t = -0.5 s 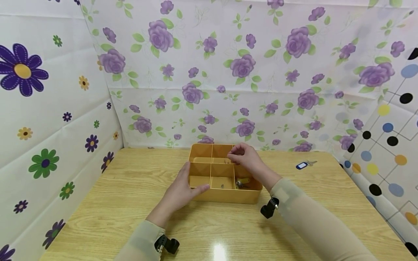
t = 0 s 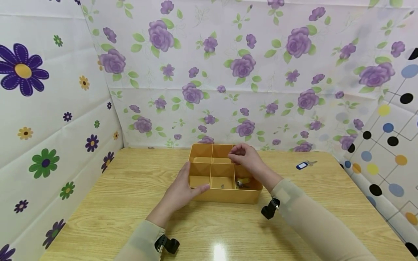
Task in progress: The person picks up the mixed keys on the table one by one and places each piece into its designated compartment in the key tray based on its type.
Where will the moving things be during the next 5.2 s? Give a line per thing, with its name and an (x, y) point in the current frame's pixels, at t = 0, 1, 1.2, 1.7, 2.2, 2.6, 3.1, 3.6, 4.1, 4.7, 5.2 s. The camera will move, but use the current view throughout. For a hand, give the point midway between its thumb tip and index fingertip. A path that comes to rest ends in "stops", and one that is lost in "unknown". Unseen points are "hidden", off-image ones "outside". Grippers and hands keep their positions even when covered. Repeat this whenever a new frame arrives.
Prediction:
right hand: (227, 154) (228, 152) (231, 152) (241, 152) (250, 152) (259, 151) (269, 150) (278, 149) (288, 149) (296, 151) (300, 155)

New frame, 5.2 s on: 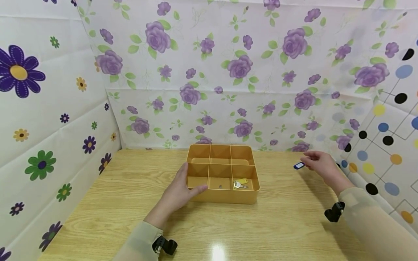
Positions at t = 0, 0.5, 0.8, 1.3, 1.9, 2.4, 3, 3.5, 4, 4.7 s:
right hand: (297, 155) (298, 158) (298, 160) (298, 162) (297, 163) (297, 164) (296, 167) (297, 167) (297, 166) (299, 162)

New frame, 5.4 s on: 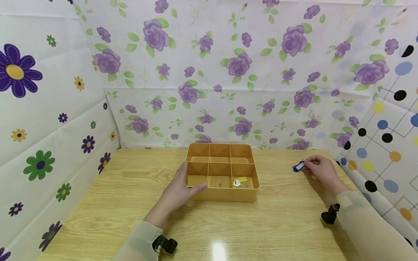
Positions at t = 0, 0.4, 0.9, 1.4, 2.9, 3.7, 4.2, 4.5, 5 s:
key with blue tag: (300, 166) (300, 167) (297, 165) (293, 160) (265, 149) (245, 147) (230, 147) (222, 148) (214, 150)
right hand: (300, 160) (300, 161) (297, 158) (292, 155) (266, 147) (247, 146) (234, 145) (225, 146) (218, 146)

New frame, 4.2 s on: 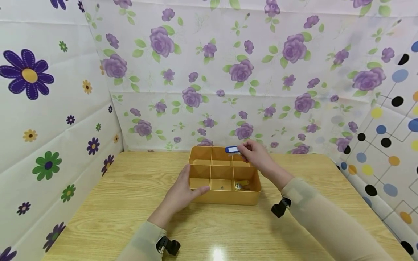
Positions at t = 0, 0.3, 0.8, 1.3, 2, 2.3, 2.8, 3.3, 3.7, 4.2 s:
key with blue tag: (233, 150) (225, 151) (217, 153) (210, 154) (206, 158) hidden hidden hidden hidden hidden
right hand: (236, 148) (228, 149) (220, 149) (213, 151) (208, 152) (208, 152) (211, 154) (220, 154) (228, 158) (235, 164)

